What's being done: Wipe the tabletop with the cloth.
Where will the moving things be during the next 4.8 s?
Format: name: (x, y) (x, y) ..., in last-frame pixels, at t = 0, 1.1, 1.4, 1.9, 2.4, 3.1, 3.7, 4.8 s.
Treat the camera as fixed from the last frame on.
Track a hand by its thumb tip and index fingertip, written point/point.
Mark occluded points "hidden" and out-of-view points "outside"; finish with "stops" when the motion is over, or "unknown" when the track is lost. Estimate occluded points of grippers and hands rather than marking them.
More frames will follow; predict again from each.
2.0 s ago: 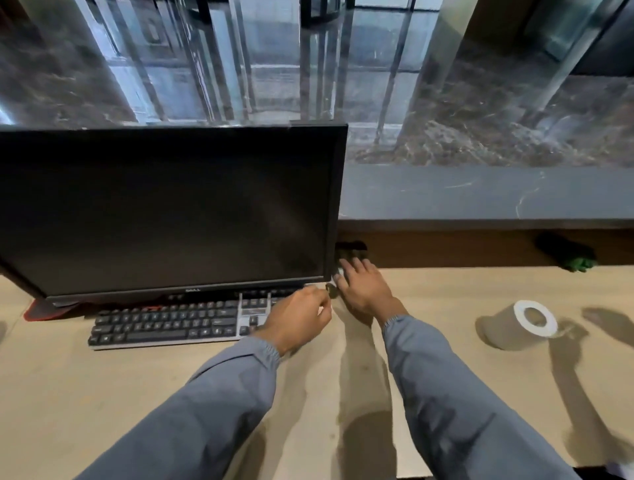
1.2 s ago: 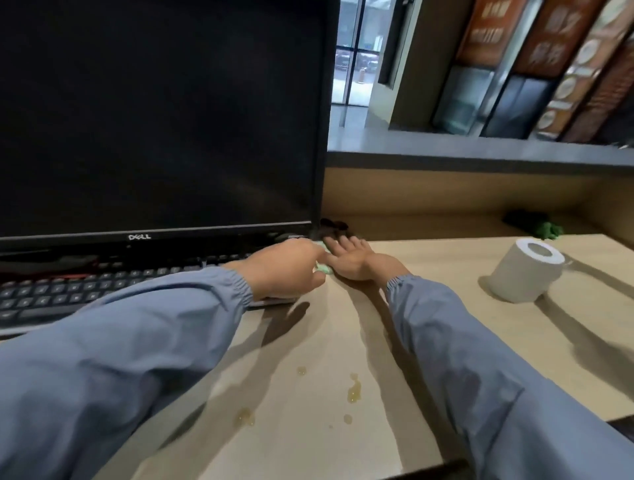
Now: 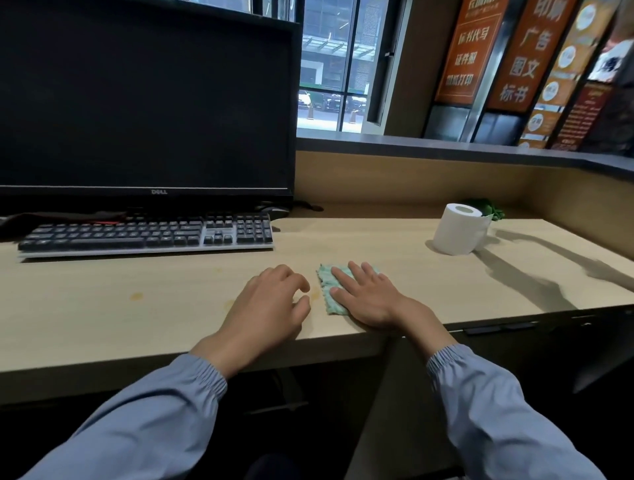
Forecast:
green cleaning cloth: (337, 287) (331, 271) (323, 254) (311, 231) (310, 227) (328, 258) (346, 301) (312, 293)
left hand: (308, 290)/(309, 281) (294, 330)/(288, 320) (295, 327)/(287, 326) (287, 308)/(280, 322) (284, 313)/(275, 331) (283, 317)/(276, 333) (282, 340)/(281, 336) (260, 354)/(251, 322)
right hand: (333, 289)/(333, 265) (329, 272)/(331, 251) (321, 253)/(324, 238) (312, 231)/(315, 220) (310, 228)/(315, 218) (329, 259)/(330, 242) (349, 303)/(345, 277) (311, 295)/(314, 269)

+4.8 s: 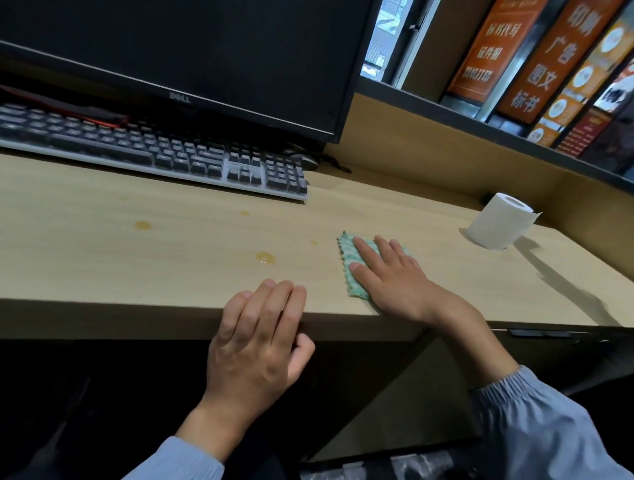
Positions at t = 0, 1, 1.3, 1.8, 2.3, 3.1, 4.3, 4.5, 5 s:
green cleaning cloth: (359, 262) (319, 185) (318, 181) (318, 192) (322, 205) (333, 263) (322, 217) (318, 204) (318, 185)
left hand: (293, 323)/(291, 283) (300, 333)/(304, 289) (302, 331)/(304, 288) (302, 326)/(299, 285) (290, 325)/(293, 285) (284, 328)/(291, 287) (283, 322)/(293, 288) (286, 322)/(295, 288) (286, 321)/(300, 290)
right hand: (355, 264)/(356, 234) (318, 183)/(322, 174) (317, 180)/(321, 171) (315, 189)/(316, 177) (316, 206)/(316, 189) (324, 267)/(320, 236) (317, 215)/(317, 198) (313, 203)/(313, 189) (314, 182)/(319, 174)

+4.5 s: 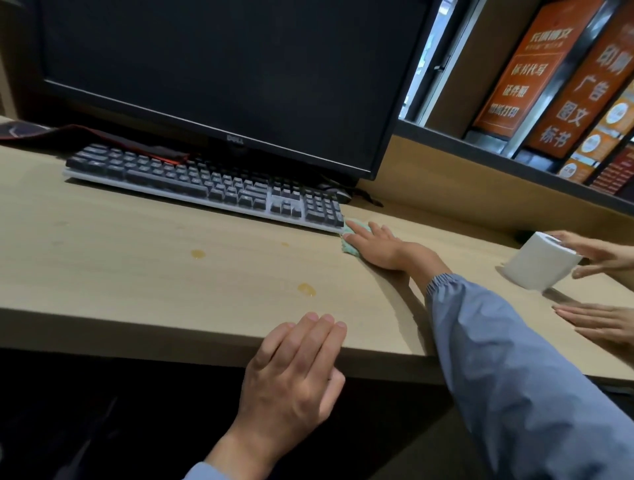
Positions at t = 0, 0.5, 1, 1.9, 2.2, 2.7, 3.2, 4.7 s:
green cleaning cloth: (353, 237) (352, 218) (382, 223) (398, 275) (408, 302) (410, 304) (391, 296) (353, 216)
left hand: (326, 355)/(335, 321) (325, 355)/(340, 324) (327, 358)/(340, 322) (322, 358)/(332, 323) (320, 366)/(331, 324) (319, 369)/(332, 325) (321, 372)/(333, 326) (254, 338)/(263, 309)
right hand: (348, 236)/(347, 222) (349, 215)/(352, 207) (380, 219)/(385, 213) (394, 276)/(388, 255) (403, 305)/(394, 276) (403, 312)/(406, 283) (383, 296)/(382, 268) (349, 214)/(352, 205)

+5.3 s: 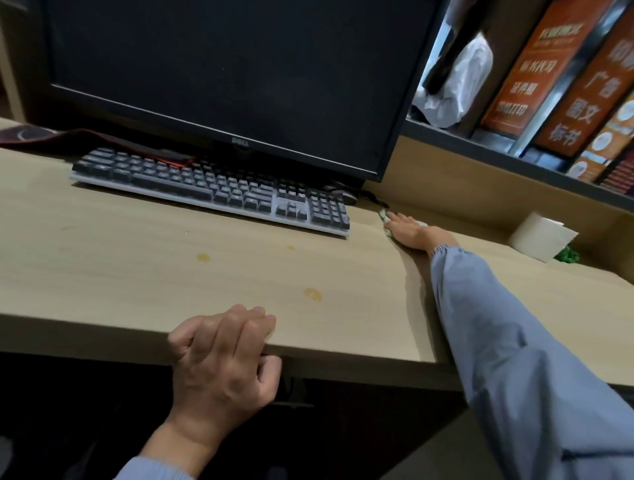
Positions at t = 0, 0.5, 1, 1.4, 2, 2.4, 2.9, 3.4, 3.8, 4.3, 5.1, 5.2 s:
green cleaning cloth: (388, 223) (403, 249) (429, 306) (424, 327) (382, 296) (368, 253) (361, 225) (362, 225) (366, 235) (368, 263) (371, 325) (370, 325)
left hand: (258, 341)/(270, 318) (254, 342)/(260, 322) (251, 345)/(260, 323) (250, 346)/(260, 323) (249, 343)/(260, 324) (248, 345)/(264, 324) (256, 340)/(270, 322) (259, 339)/(271, 320) (253, 341)/(266, 320) (248, 345)/(264, 322) stops
right hand: (389, 223)/(392, 215) (403, 249)/(401, 235) (427, 308)/(419, 280) (422, 331)/(408, 297) (375, 297)/(366, 267) (362, 251)/(357, 233) (354, 220)/(353, 210) (352, 219)/(352, 210) (356, 232)/(351, 217) (362, 263)/(355, 243) (362, 327)/(346, 289) (360, 326)/(345, 288)

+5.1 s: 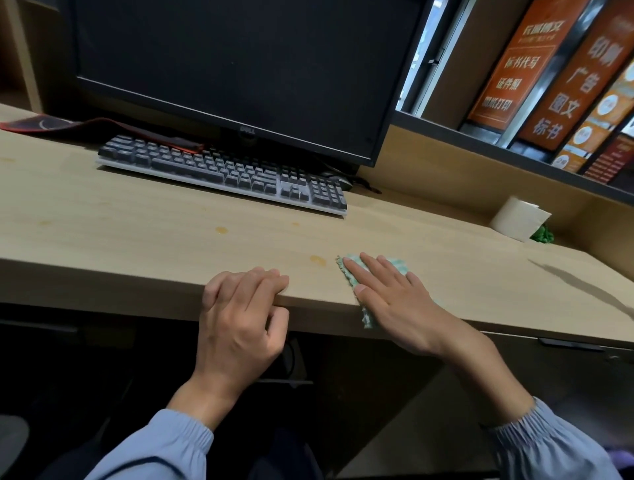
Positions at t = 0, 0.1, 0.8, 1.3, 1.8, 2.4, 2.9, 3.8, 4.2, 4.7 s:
green cleaning cloth: (369, 283) (368, 284) (345, 237) (342, 228) (350, 251) (371, 293) (350, 299) (327, 234) (330, 224) (317, 225)
left hand: (264, 299)/(277, 279) (263, 298)/(276, 280) (264, 299)/(278, 280) (262, 299)/(275, 280) (263, 302)/(276, 281) (262, 304)/(277, 281) (267, 301)/(277, 279) (266, 303)/(278, 281) (262, 307)/(279, 282) (211, 296)/(223, 265)
right hand: (362, 284)/(346, 255) (359, 283)/(345, 254) (337, 236)/(330, 217) (333, 226)/(328, 211) (340, 250)/(334, 229) (350, 283)/(343, 254) (321, 298)/(313, 260) (317, 230)/(314, 212) (323, 220)/(321, 206) (307, 223)/(304, 206)

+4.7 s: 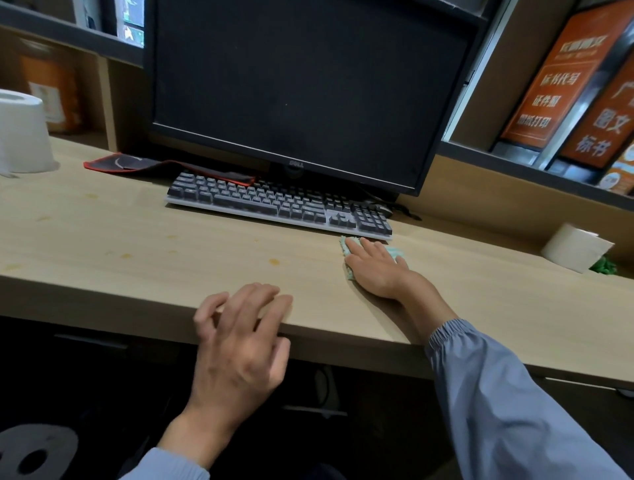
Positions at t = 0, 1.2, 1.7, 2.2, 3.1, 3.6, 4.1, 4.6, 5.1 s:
green cleaning cloth: (363, 255) (342, 321) (397, 329) (367, 265) (292, 247) (275, 239) (250, 239) (264, 275) (286, 308)
left hand: (268, 330)/(278, 298) (245, 326)/(265, 293) (245, 331)/(266, 296) (245, 333)/(265, 296) (251, 339)/(269, 299) (254, 334)/(270, 296) (253, 336)/(261, 298) (222, 340)/(230, 308) (154, 333)/(155, 287)
right hand: (353, 254)/(349, 236) (308, 321)/(300, 282) (390, 322)/(374, 289) (356, 259)/(353, 243) (278, 242)/(276, 225) (255, 235)/(259, 219) (229, 235)/(229, 217) (238, 284)/(231, 257) (249, 317)/(236, 276)

